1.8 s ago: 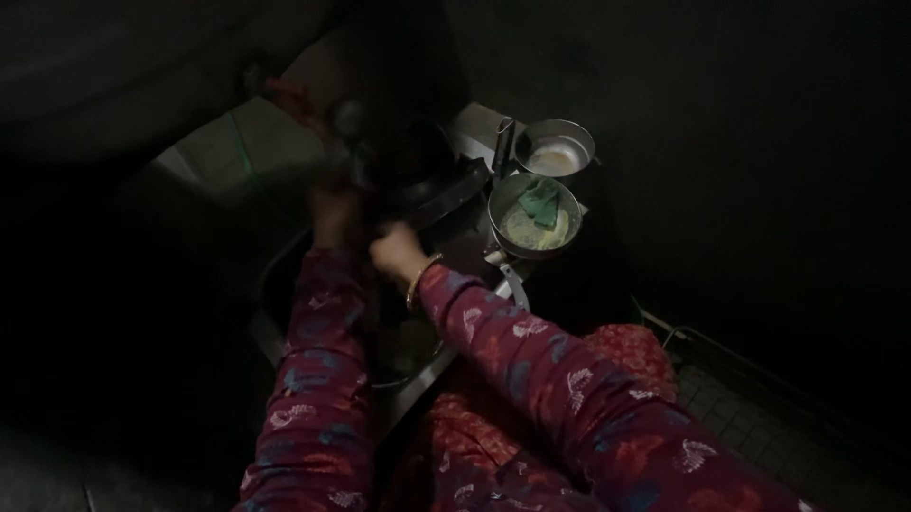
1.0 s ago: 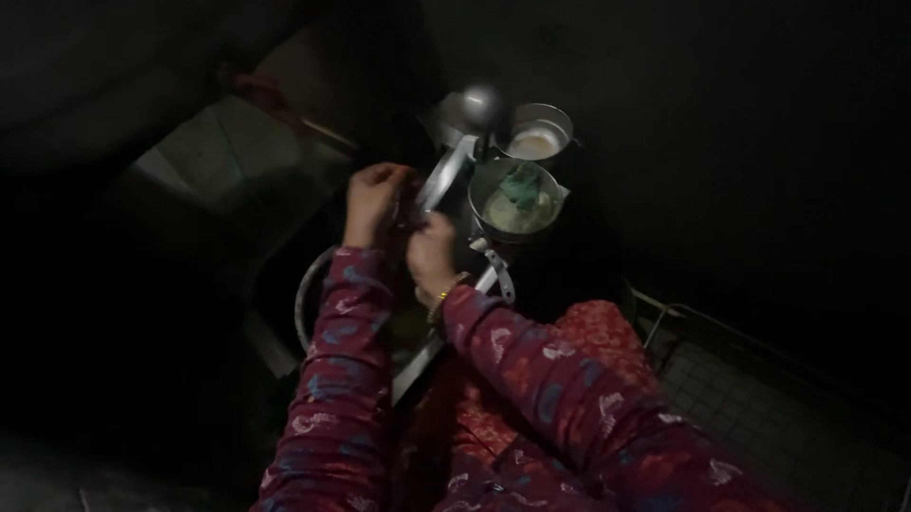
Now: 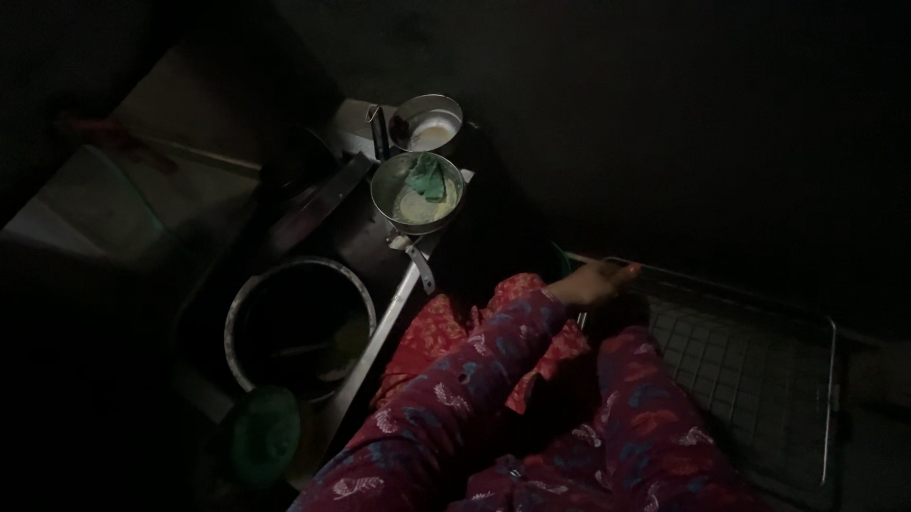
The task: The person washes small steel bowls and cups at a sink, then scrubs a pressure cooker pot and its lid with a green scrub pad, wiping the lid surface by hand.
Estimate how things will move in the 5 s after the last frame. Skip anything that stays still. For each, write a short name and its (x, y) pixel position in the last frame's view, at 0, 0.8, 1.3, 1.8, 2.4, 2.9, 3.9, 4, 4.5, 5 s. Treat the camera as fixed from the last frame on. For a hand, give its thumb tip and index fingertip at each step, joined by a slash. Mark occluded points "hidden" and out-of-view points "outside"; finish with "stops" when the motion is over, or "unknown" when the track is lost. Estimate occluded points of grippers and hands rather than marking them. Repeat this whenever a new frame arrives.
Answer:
small steel bowl: (417, 192) (416, 174) (385, 180) (410, 155) (342, 138) (260, 193) (224, 205) (227, 204) (239, 210) (233, 210)
green scrub pad: (426, 178) (430, 165) hidden hidden hidden (389, 213) stops
left hand: (636, 266)/(626, 276) (417, 168)/(424, 170) (386, 176)/(394, 176) (394, 160)/(401, 154) (329, 125)/(303, 105) (237, 160)/(219, 172) (231, 179)/(220, 171) (240, 182)/(229, 168) (167, 189)/(180, 209) (159, 204)/(158, 205)
right hand: (604, 256)/(602, 256) (442, 190)/(435, 185) (405, 187)/(406, 188) (469, 139)/(456, 147) (415, 111)/(406, 124) (303, 164)/(300, 175) (269, 198)/(256, 197) (270, 194)/(256, 191) (299, 177)/(276, 184) (289, 191)/(279, 192)

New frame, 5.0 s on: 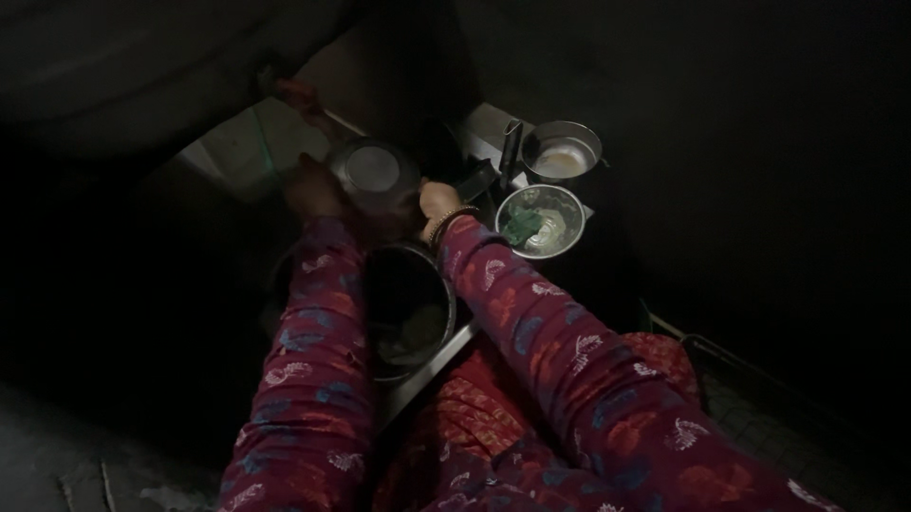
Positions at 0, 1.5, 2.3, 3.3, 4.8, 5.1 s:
small steel bowl: (373, 182) (402, 200) (395, 198) (403, 200) (384, 195) (360, 186)
left hand: (311, 160)/(308, 162) (414, 222)/(409, 222) (397, 187)/(392, 185) (402, 208)/(403, 202) (379, 209)/(387, 203) (333, 189)/(348, 184)
right hand: (421, 178)/(411, 177) (420, 164)/(430, 165) (426, 172)/(431, 165) (436, 181)/(440, 173) (420, 186)/(414, 196) (393, 208)/(394, 206)

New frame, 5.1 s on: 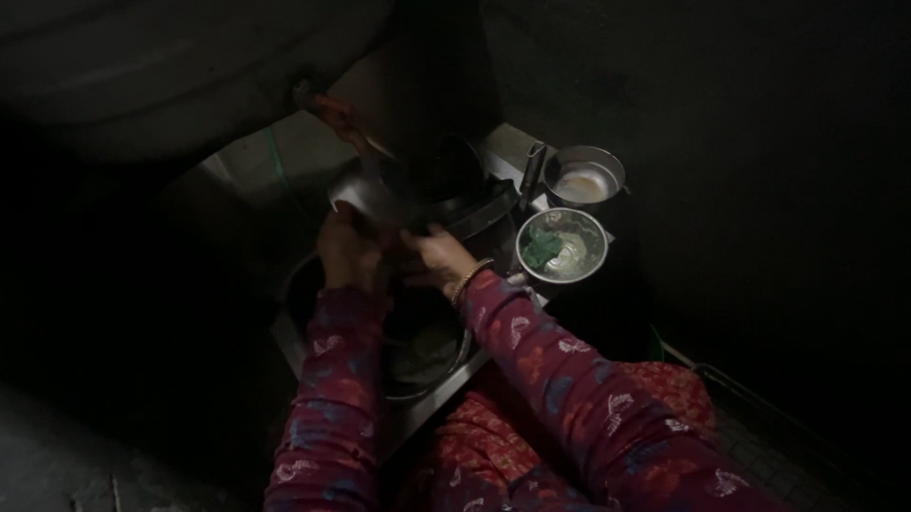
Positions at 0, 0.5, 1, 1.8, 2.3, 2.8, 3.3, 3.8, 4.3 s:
small steel bowl: (373, 206) (401, 217) (400, 207) (394, 207) (384, 206) (389, 204) (400, 204) (393, 229) (395, 237)
left hand: (346, 208)/(361, 204) (383, 224)/(371, 213) (417, 186)/(406, 175) (379, 175)/(361, 171) (393, 177)/(374, 172) (396, 182)/(380, 173) (406, 188)/(374, 176) (377, 179)/(360, 182) (393, 185)/(376, 184)
right hand: (405, 230)/(405, 227) (443, 211)/(440, 206) (436, 194)/(421, 197) (425, 187)/(407, 188) (420, 180)/(400, 181) (416, 184)/(395, 190) (425, 202)/(420, 197) (418, 187)/(409, 204) (407, 197)/(401, 213)

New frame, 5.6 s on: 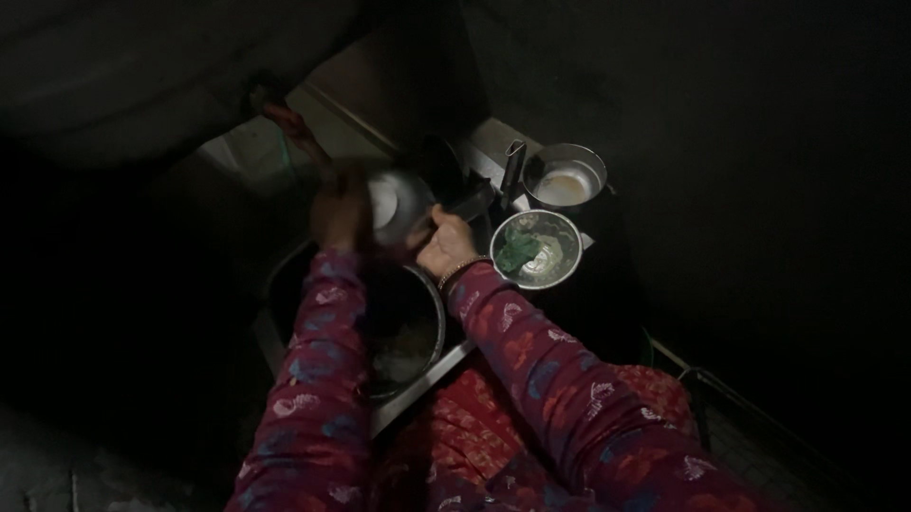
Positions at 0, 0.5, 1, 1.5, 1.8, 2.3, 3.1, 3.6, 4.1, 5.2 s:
small steel bowl: (389, 210) (388, 224) (388, 218) (385, 226) (381, 234) (367, 226) (382, 221) (369, 223) (373, 201) (359, 203)
left hand: (364, 169)/(355, 177) (389, 177)/(362, 179) (370, 178)/(354, 176) (370, 179)/(350, 191) (349, 180)/(344, 193) (348, 190)/(337, 201) (379, 222)/(371, 220) (367, 214)/(363, 209) (379, 226)/(386, 213) (329, 229)/(341, 219)
right hand: (435, 205)/(421, 205) (416, 208)/(402, 210) (426, 202)/(414, 204) (419, 198)/(401, 205) (423, 194)/(408, 214) (396, 195)/(386, 206) (412, 195)/(413, 182) (399, 202)/(406, 191) (404, 179)/(403, 176) (383, 204)/(407, 175)

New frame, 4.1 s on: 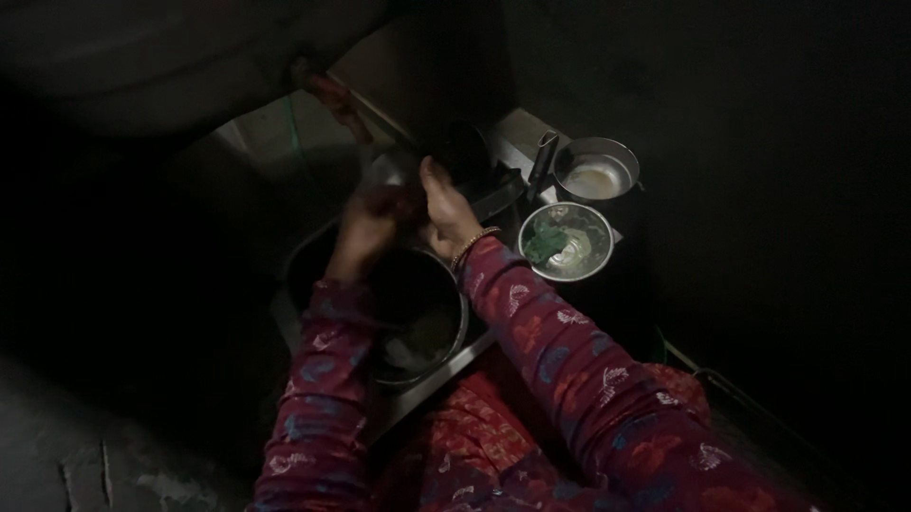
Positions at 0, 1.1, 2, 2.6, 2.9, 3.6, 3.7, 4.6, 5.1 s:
small steel bowl: (394, 185) (379, 187) (418, 199) (398, 187) (375, 186) (383, 194) (393, 189) (419, 191) (424, 203)
left hand: (399, 211)/(407, 198) (347, 212)/(360, 203) (348, 179)/(378, 168) (337, 196)/(365, 176) (301, 210)/(334, 176) (335, 200)/(362, 183) (346, 194)/(369, 180) (405, 178)/(385, 173) (450, 180)/(440, 169)
right hand: (426, 165)/(425, 161) (403, 189)/(429, 161) (403, 227)/(390, 205) (434, 225)/(432, 203) (414, 231)/(417, 205) (415, 208)/(420, 205) (422, 200)/(419, 202) (462, 181)/(424, 213) (457, 186)/(422, 203)

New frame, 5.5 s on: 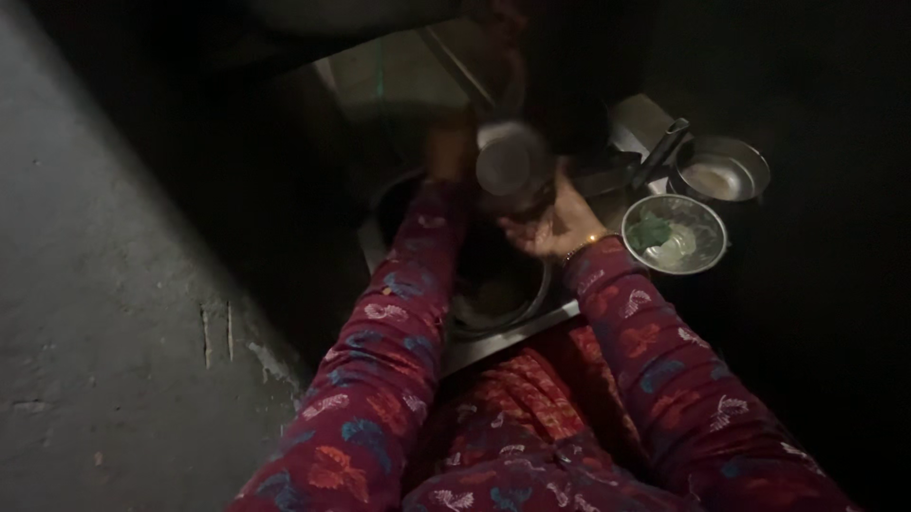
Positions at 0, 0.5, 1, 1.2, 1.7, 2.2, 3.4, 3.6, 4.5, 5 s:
small steel bowl: (511, 166) (507, 178) (537, 165) (524, 166) (530, 173) (538, 173) (525, 170) (506, 173) (515, 174) (497, 172)
left hand: (480, 116)/(469, 122) (507, 177)/(493, 175) (538, 179)/(523, 179) (557, 172)/(543, 173) (561, 189)/(550, 189) (573, 208)/(567, 206) (510, 188)/(501, 166) (458, 146)/(499, 142) (460, 151)/(494, 151) (428, 160)/(474, 157)
right hand: (561, 158)/(514, 189) (538, 165)/(509, 177) (546, 189)/(542, 171) (547, 191)/(562, 163) (549, 200)/(554, 170) (566, 188)/(549, 193) (532, 149)/(530, 140) (506, 167)/(508, 148) (496, 168)/(488, 170) (499, 220)/(506, 210)

